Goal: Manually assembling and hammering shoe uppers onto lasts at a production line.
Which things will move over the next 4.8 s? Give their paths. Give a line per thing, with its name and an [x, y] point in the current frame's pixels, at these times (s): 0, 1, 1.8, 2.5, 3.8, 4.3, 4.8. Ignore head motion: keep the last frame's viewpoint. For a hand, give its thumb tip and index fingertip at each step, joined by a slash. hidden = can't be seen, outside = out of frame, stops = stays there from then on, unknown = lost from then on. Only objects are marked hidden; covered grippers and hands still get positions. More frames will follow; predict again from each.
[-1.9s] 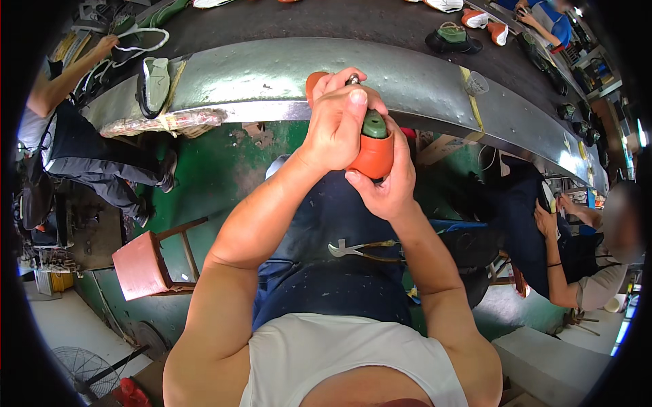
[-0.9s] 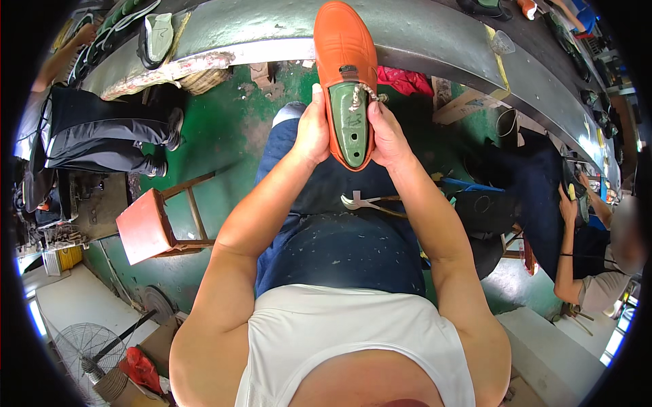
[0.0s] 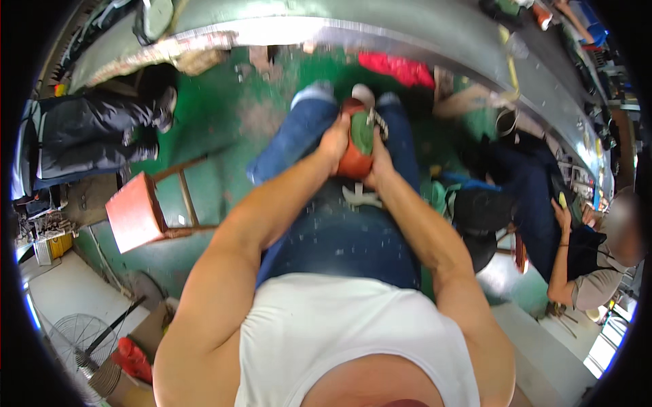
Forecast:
orange shoe on green last: [357, 140] outside outside outside stops
orange shoe on green last: hidden outside outside [360, 143] [332, 147] [295, 153] [295, 150]
metal lasting pliers: [365, 198] [365, 198] [365, 198] [365, 198] [411, 190] [351, 149] [351, 141]
left hand: [347, 116]/[363, 122] [347, 27]/[354, 24] outside [320, 178]/[320, 135] [335, 122]/[321, 72] [300, 116]/[299, 90] [301, 117]/[301, 94]
right hand: [381, 129]/[355, 131] [459, 0]/outside outside [419, 62]/[430, 45] [415, 216]/[410, 205] [344, 163]/[335, 166] [352, 158]/[357, 150]

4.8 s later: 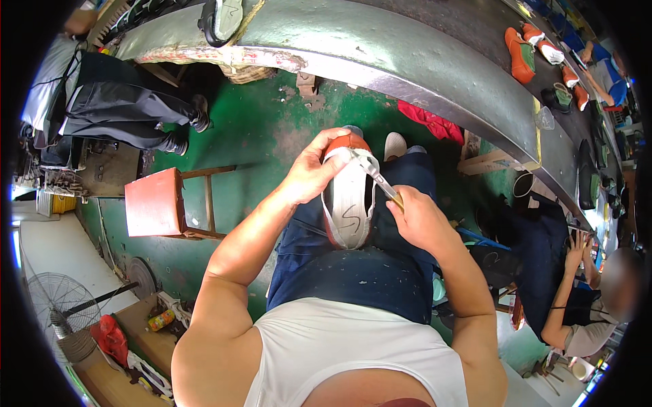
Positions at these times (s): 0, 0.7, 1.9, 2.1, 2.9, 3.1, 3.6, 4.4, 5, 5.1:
orange shoe on green last: [348, 190] [395, 220] [405, 204] [398, 201] [404, 197] [403, 198] [406, 195] [425, 186] [407, 197] [397, 202]
metal lasting pliers: [383, 183] [406, 156] [400, 214] [393, 215] [417, 209] [430, 206] [432, 208] [436, 210] [439, 216] [435, 213]
left hand: [350, 156]/[352, 133] [376, 242]/[376, 187] [380, 217]/[386, 187] [376, 184]/[382, 187] [389, 203]/[404, 182] [391, 204]/[405, 182] [388, 211]/[401, 185] [379, 199]/[394, 151] [433, 159]/[424, 145] [419, 176]/[412, 156]
right hand: [389, 202]/[393, 195] [403, 189]/[397, 173] [417, 236]/[422, 228] [408, 235]/[416, 232] [427, 225]/[430, 223] [433, 223]/[436, 227] [425, 201]/[431, 201] [430, 224]/[424, 224] [428, 231]/[426, 226] [428, 230]/[425, 227]

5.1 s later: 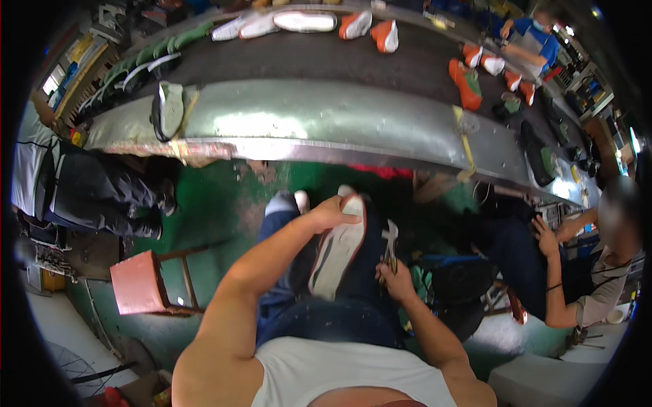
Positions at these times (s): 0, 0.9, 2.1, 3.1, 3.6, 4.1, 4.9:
orange shoe on green last: [338, 247] [340, 242] [344, 247] [351, 243] [356, 244] [354, 242] [317, 221]
metal lasting pliers: [390, 247] [356, 240] [364, 218] [370, 265] [372, 277] [361, 259] [407, 212]
left hand: [358, 219]/[351, 203] [335, 214]/[346, 217] [356, 227]/[350, 221] [354, 241]/[343, 215] [351, 259]/[336, 228] [350, 273]/[334, 232] [317, 193]/[320, 188]
right hand: [383, 265]/[381, 263] [360, 257]/[367, 257] [371, 231]/[380, 239] [377, 280]/[381, 277] [381, 287]/[384, 293] [373, 265]/[374, 267] [408, 231]/[410, 225]

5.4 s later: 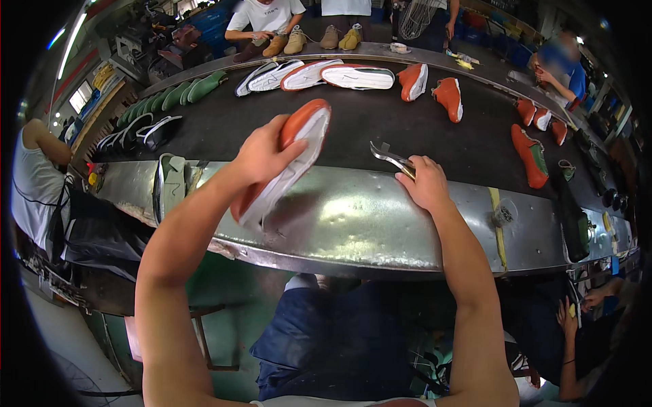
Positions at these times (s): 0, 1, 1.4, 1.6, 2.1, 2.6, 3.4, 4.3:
orange shoe on green last: [283, 163] [340, 126] stops
metal lasting pliers: [394, 161] [397, 175] [402, 181] [400, 181] [388, 174] [377, 164] [383, 159] [373, 177]
black shoe with white insole: [277, 76] [277, 76] [277, 76] [282, 77] [278, 84] [241, 165] [244, 197] [239, 212]
black shoe with white insole: [255, 78] [255, 78] [255, 78] [262, 76] [254, 87] [214, 159] [219, 166] [222, 181]
left hand: [303, 146]/[292, 123] [257, 84]/[245, 82] [259, 79]/[245, 80] [268, 81]/[251, 83] [266, 98]/[247, 104] [214, 187]/[194, 183] [269, 179]/[261, 149] [264, 186]/[263, 152]
right hand: [401, 176]/[411, 162] [401, 189]/[413, 172] [403, 197]/[415, 176] [402, 197]/[413, 175] [392, 191]/[404, 172] [384, 181]/[395, 164] [392, 176]/[401, 163] [383, 199]/[395, 180]

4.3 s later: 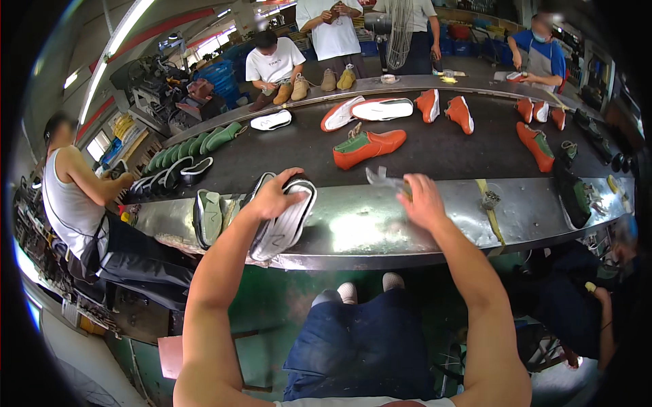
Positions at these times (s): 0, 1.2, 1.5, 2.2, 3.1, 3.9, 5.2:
metal lasting pliers: [389, 182] [364, 341] [356, 343] [352, 331] [361, 353] [403, 318] [411, 326]
black shoe with white insole: [284, 219] [330, 350] [332, 349] [333, 345] [301, 350] [330, 337] [383, 340]
left hand: [302, 198]/[299, 173] [325, 324]/[323, 305] [327, 325]/[326, 308] [326, 319]/[327, 304] [275, 309]/[294, 293] [305, 297]/[330, 277] [367, 340]/[375, 325]
right hand: [400, 199]/[407, 181] [363, 355]/[366, 350] [352, 350]/[349, 353] [367, 347]/[372, 340] [375, 366]/[371, 365] [395, 332]/[395, 330] [401, 348]/[411, 336]

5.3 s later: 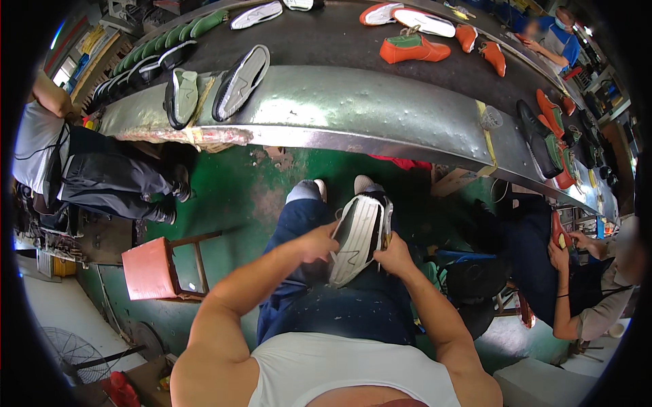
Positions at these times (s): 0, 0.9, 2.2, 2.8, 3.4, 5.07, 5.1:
metal lasting pliers: [386, 227] [364, 259] [380, 219] [403, 246] [384, 243] [368, 234] [367, 235]
black shoe with white insole: [357, 240] [361, 234] [360, 233] [357, 216] [355, 238] stops
left hand: [335, 245]/[349, 222] [338, 229]/[345, 226] [351, 245]/[343, 220] [335, 238]/[341, 195] [355, 228]/[348, 218] [353, 222]/[351, 201] [353, 222]/[353, 201]
right hand: [374, 250]/[383, 239] [379, 275]/[382, 267] [384, 230]/[394, 232] [396, 266]/[396, 258] [393, 268]/[391, 256] [364, 248]/[363, 255] [364, 248]/[362, 256]

